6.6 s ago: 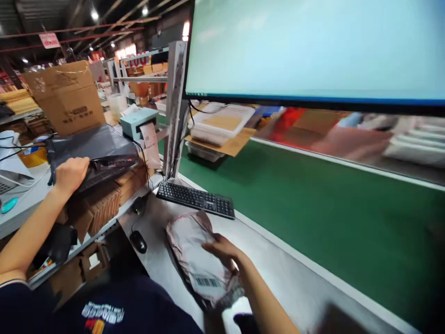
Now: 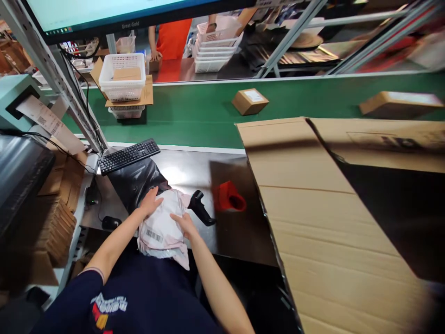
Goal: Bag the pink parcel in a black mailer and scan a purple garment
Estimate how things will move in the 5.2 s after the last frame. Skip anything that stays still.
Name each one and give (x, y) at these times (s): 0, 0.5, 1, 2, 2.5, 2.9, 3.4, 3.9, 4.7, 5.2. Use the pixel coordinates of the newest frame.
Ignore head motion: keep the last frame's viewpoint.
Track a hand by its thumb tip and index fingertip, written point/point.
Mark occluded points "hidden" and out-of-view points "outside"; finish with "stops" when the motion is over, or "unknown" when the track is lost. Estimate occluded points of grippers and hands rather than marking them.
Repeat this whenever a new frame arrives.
pink plastic parcel: (165, 227) (159, 234) (156, 235) (157, 229) (174, 146) hidden hidden hidden hidden hidden
black poly mailer: (139, 183) (143, 182) (143, 183) (161, 194) (174, 156) (178, 144) (162, 189) (163, 190) (164, 189) (156, 192)
left hand: (159, 200)/(158, 189) (163, 205)/(165, 202) (168, 198)/(172, 197) (127, 212)/(126, 195) (120, 137)/(124, 136) (129, 121)/(133, 117) (137, 217)/(135, 212) (136, 221)/(133, 224) (135, 222)/(133, 224) (128, 231)/(126, 232)
right hand: (170, 215)/(170, 212) (160, 211)/(162, 210) (156, 202)/(160, 204) (186, 222)/(187, 212) (229, 149)/(223, 151) (244, 114)/(238, 108) (191, 225)/(189, 219) (167, 230)/(164, 228) (208, 242)/(203, 245) unknown

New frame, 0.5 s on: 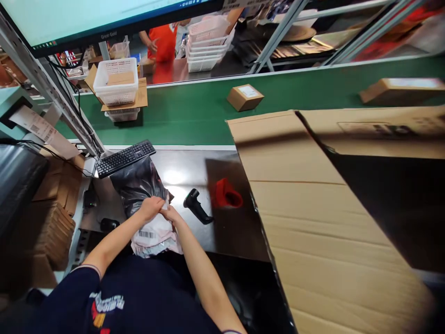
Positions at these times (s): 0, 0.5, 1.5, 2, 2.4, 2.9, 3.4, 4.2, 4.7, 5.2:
pink plastic parcel: (156, 235) (154, 236) (154, 230) (162, 146) hidden hidden hidden hidden hidden hidden
black poly mailer: (139, 184) (139, 184) (157, 194) (163, 156) (167, 145) (159, 189) (160, 190) (161, 189) (153, 193) (156, 194)
left hand: (159, 206)/(162, 203) (165, 199)/(168, 197) (125, 214)/(124, 197) (111, 141)/(115, 139) (118, 126)/(123, 121) (135, 218)/(133, 214) (134, 223)/(132, 226) (133, 224)/(131, 226) (126, 233)/(125, 234) (128, 222)/(137, 216)
right hand: (157, 211)/(159, 211) (153, 203)/(156, 205) (183, 221)/(183, 212) (214, 147)/(209, 149) (225, 112)/(220, 107) (188, 225)/(186, 219) (165, 230)/(162, 228) (206, 242)/(201, 244) unknown

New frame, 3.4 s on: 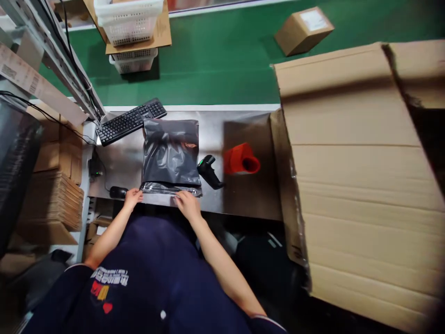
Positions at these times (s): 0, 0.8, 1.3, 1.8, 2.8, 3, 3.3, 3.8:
black poly mailer: (171, 157) (182, 161) (202, 168) (211, 167) (206, 167) (203, 169) (210, 164) (218, 163)
left hand: (144, 190)/(141, 193) (143, 191)/(141, 193) (137, 200)/(135, 200) (138, 190)/(147, 184) (131, 193)/(146, 187) (129, 193)/(145, 187) (135, 191)/(144, 187) (137, 178)/(139, 187)
right hand: (176, 196)/(172, 194) (218, 204)/(212, 206) unknown

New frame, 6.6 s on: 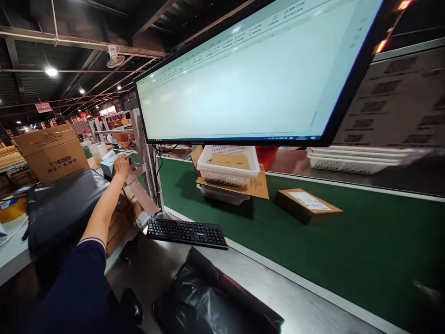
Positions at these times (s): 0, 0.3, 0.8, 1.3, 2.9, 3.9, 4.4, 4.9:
white shipping label: (130, 176) (136, 173) (212, 306) (214, 311) hidden hidden hidden hidden
left hand: (126, 161)/(129, 161) (134, 164)/(137, 164) (190, 290)/(186, 291) (170, 303)/(168, 295) outside unknown

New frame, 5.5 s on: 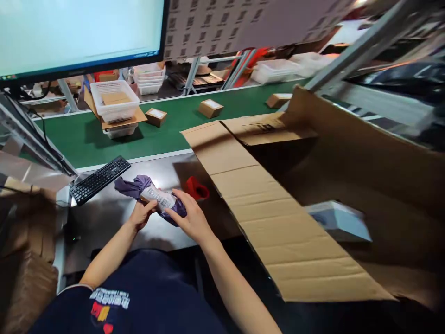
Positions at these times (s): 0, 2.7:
purple garment: (153, 197) (139, 215)
left hand: (158, 201)/(158, 192) (141, 233)/(141, 220)
right hand: (166, 210)/(169, 192) (148, 216)/(149, 217)

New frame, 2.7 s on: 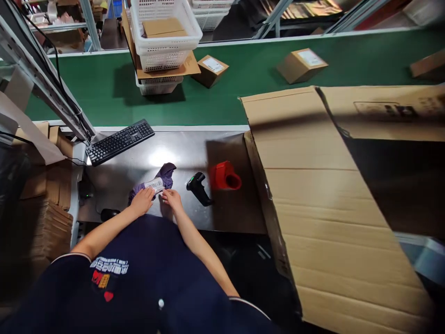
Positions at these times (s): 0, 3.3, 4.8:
black barcode scanner: (199, 188) (198, 181) (169, 205)
left hand: (152, 204)/(155, 192) (147, 208)/(151, 193) (142, 188)/(140, 177)
right hand: (163, 190)/(163, 191) (197, 190)/(205, 180) (157, 210)/(163, 218)

